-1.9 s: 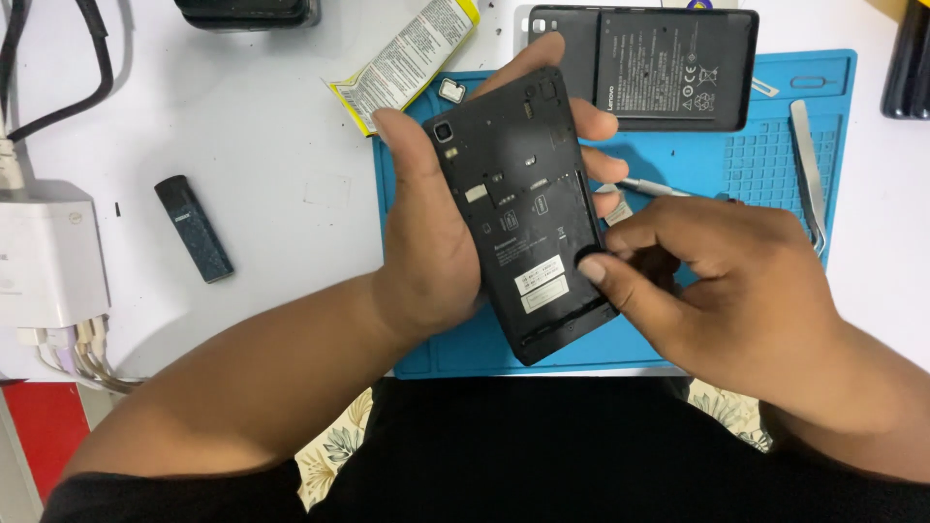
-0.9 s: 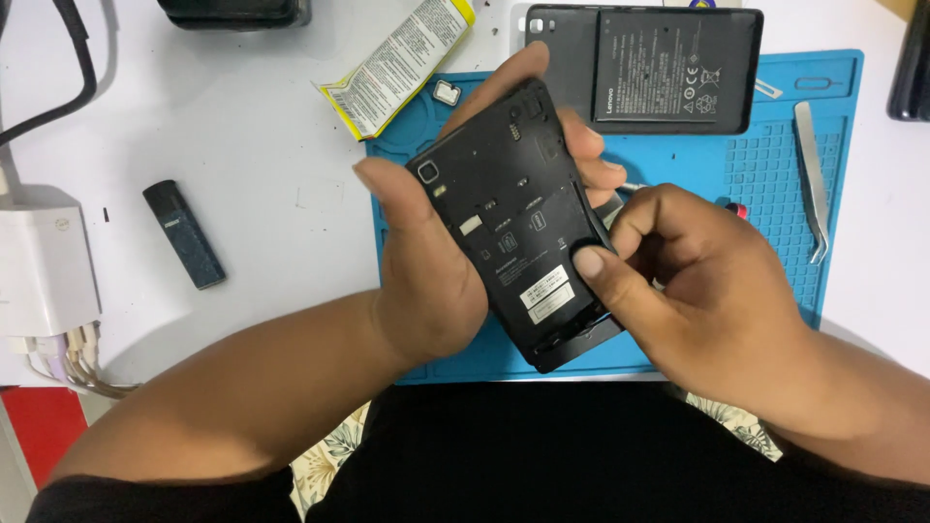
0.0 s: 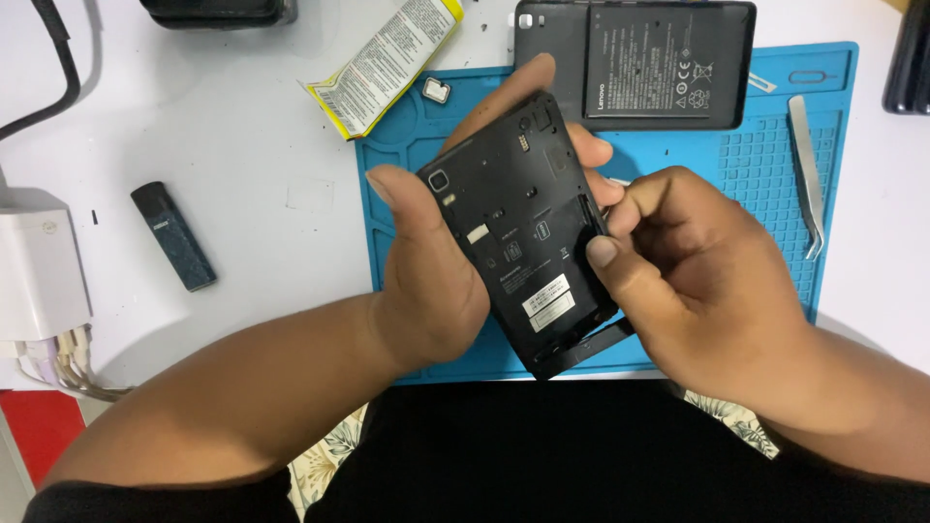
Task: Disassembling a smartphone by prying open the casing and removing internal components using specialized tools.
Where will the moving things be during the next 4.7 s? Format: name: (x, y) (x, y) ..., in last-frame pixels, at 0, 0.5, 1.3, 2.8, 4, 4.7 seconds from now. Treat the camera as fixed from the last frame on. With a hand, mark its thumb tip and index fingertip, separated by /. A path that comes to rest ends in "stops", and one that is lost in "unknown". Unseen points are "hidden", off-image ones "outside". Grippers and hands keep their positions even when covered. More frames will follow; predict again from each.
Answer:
black smartphone body: (523, 232) (526, 249) (557, 298) (605, 318) (574, 207) (571, 199)
left hand: (380, 185)/(547, 68) (379, 160)/(584, 83) (476, 176)/(644, 159) (566, 313)/(624, 114) (598, 276)/(526, 41) (580, 243)/(500, 32)
right hand: (602, 246)/(612, 243) (609, 270)/(630, 252) (601, 302)/(631, 215) (628, 280)/(641, 194) (633, 330)/(626, 277) (652, 323)/(625, 244)

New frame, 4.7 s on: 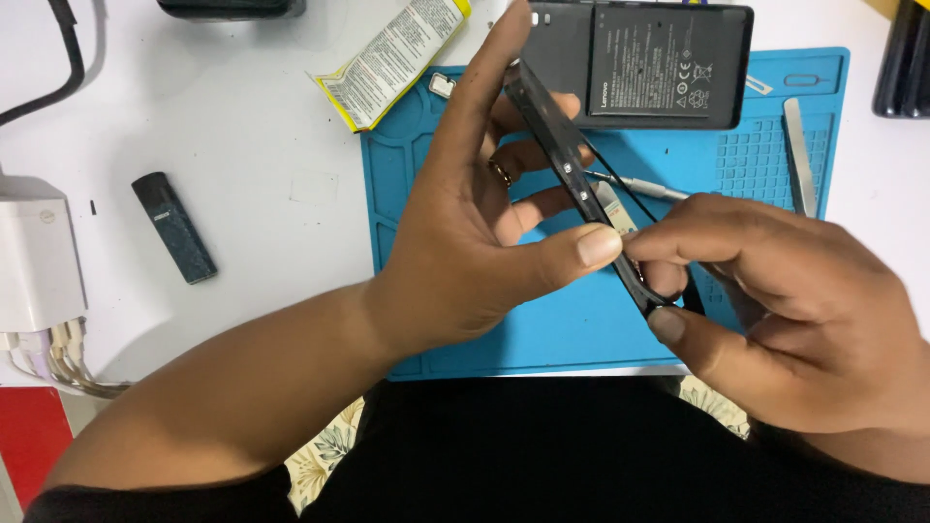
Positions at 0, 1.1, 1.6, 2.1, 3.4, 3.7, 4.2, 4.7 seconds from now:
black smartphone body: (584, 196) (595, 216) (582, 182) (587, 193) (597, 202) stops
left hand: (597, 238)/(516, 32) (616, 277)/(542, 39) (590, 208)/(482, 12) (601, 242)/(487, 16) (622, 292)/(518, 40) (622, 294)/(539, 58) (628, 300)/(568, 74) (632, 298)/(561, 63)
right hand: (661, 319)/(635, 242) (635, 322)/(632, 323) (640, 275)/(634, 214) (645, 283)/(630, 227) (647, 292)/(644, 223) (639, 282)/(645, 215) (639, 280)/(639, 232) (645, 291)/(651, 225)

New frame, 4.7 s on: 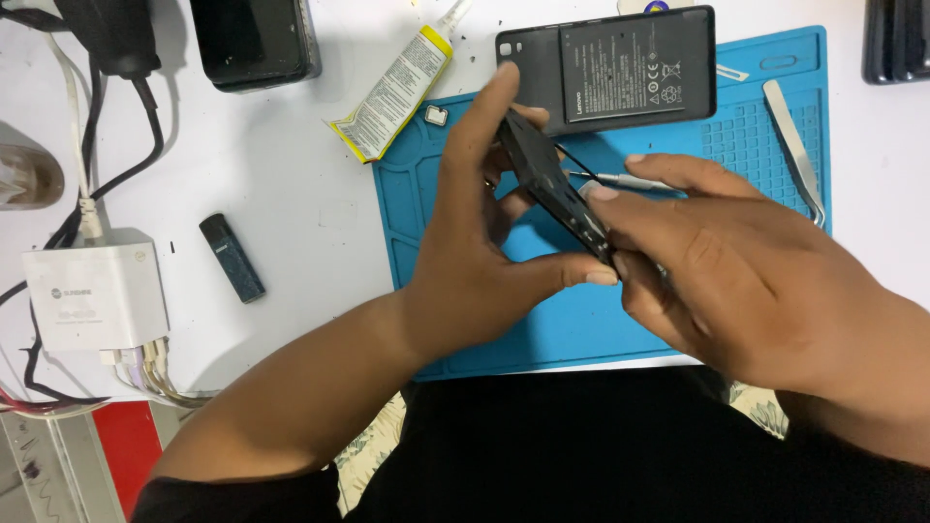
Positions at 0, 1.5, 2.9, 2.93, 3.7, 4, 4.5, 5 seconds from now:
black smartphone body: (564, 200) (561, 219) (513, 201) (514, 200) (540, 266) (566, 278) (598, 280) (584, 316)
Yaxun flat metal pry tool: (603, 203) (603, 203) (614, 225) (614, 224) (853, 145) (844, 126) (827, 222) (814, 286)
left hand: (603, 280)/(509, 87) (591, 303)/(518, 95) (508, 213)/(515, 73) (511, 215)/(516, 73) (548, 263)/(614, 158) (558, 266)/(652, 202) (567, 293)/(660, 238) (568, 353)/(647, 298)
right hand: (618, 274)/(603, 212) (599, 297)/(596, 289) (621, 253)/(661, 241) (621, 253)/(662, 242) (858, 150)/(837, 106) (891, 116)/(858, 84) (727, 256)/(748, 216) (722, 321)/(719, 282)

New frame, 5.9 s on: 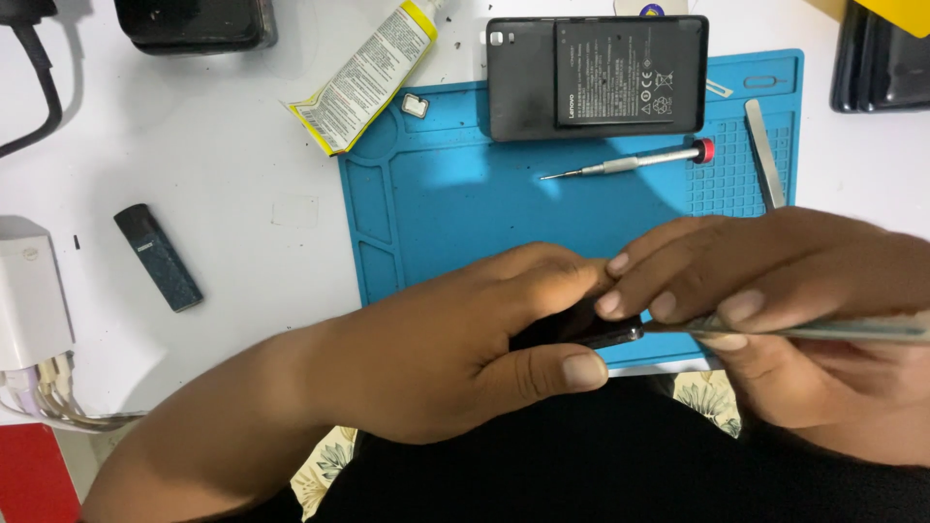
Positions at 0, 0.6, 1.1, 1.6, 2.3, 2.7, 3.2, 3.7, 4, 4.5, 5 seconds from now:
black smartphone body: (574, 327) (566, 315) (557, 300) (567, 296) (582, 348) (587, 385) (589, 404) (586, 403) (583, 402) (589, 396) (579, 378)
Yaxun flat metal pry tool: (814, 328) (809, 309) (786, 270) (750, 187) (847, 353) (874, 385) (873, 398) (861, 426) (857, 422) (841, 439) (830, 429)
left hand: (593, 368)/(622, 324) (588, 347)/(593, 322) (580, 325)/(584, 301) (578, 329)/(583, 314) (585, 417)/(649, 298) (550, 466)/(661, 322) (538, 499)/(669, 357) (541, 499)/(668, 353) (541, 496)/(666, 354) (551, 488)/(667, 349) (556, 465)/(654, 335)
right hand: (794, 335)/(721, 311) (840, 293)/(702, 307) (664, 290)/(646, 275) (652, 269)/(626, 245) (899, 352)/(775, 336) outside/(800, 368) (871, 386)/(819, 389) (742, 423)/(808, 409) (867, 426)/(814, 405) (773, 438)/(810, 426) (756, 425)/(752, 392)

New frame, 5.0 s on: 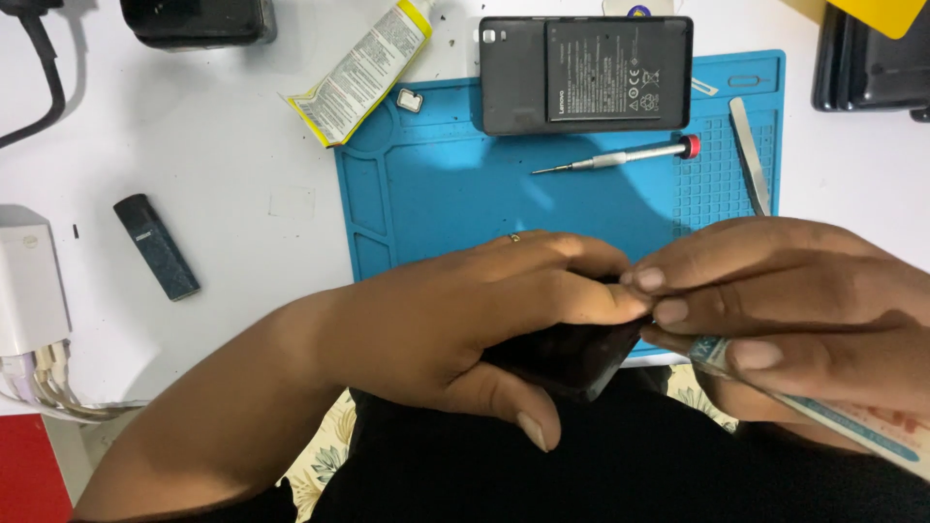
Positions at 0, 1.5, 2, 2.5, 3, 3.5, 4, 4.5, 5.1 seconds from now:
black smartphone body: (567, 353) (557, 293) (563, 278) (569, 269) (565, 276) (561, 269) (546, 261) (550, 275) (549, 305)
Yaxun flat metal pry tool: (806, 400) (835, 200) (821, 211) (829, 259) (828, 250) (816, 195) (793, 185) (796, 168) (813, 200)
left hand: (544, 435)/(639, 312) (577, 237)/(578, 146) (575, 236)/(568, 164) (581, 255)/(565, 185) (576, 272)/(553, 198) (576, 254)/(554, 182) (559, 241)/(537, 173) (565, 235)/(544, 182) (572, 238)/(585, 183)
right hand: (739, 402)/(732, 364) (728, 210)/(755, 179) (713, 215)/(746, 184) (718, 221)/(771, 196) (707, 225)/(743, 214) (713, 202)/(738, 177) (683, 182)/(714, 168) (695, 184)/(711, 164) (718, 209)/(737, 181)

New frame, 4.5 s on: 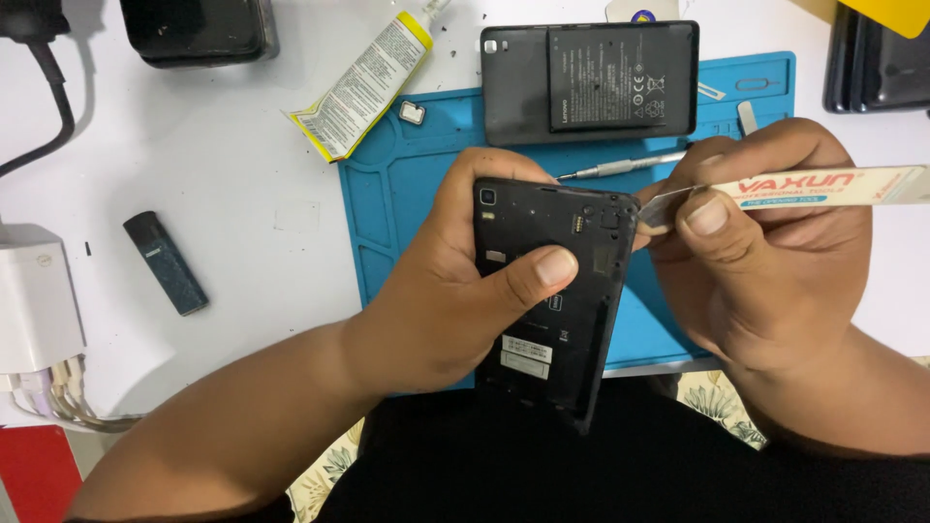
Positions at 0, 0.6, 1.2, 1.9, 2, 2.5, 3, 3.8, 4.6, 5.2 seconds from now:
black smartphone body: (549, 298) (549, 327) (555, 288) (551, 277) (549, 276) (548, 276) (547, 279) (545, 275) (528, 259) (545, 269)
Yaxun flat metal pry tool: (799, 189) (817, 223) (810, 240) (787, 200) (782, 197) (780, 195) (782, 209) (788, 250) (762, 293) (797, 286)
left hand: (562, 261)/(542, 202) (570, 262)/(585, 201) (571, 255)/(554, 186) (566, 249)/(540, 183) (565, 247)/(537, 181) (562, 244)/(537, 179) (561, 247)/(536, 174) (560, 245)/(529, 170) (597, 315)/(500, 147) (584, 302)/(540, 140)
right hand: (695, 204)/(712, 183) (719, 231)/(738, 202) (692, 237)/(721, 217) (683, 215)/(694, 195) (679, 206)/(686, 187) (678, 216)/(685, 194) (670, 238)/(683, 208) (651, 243)/(680, 218) (617, 270)/(623, 246) (689, 284)/(703, 258)

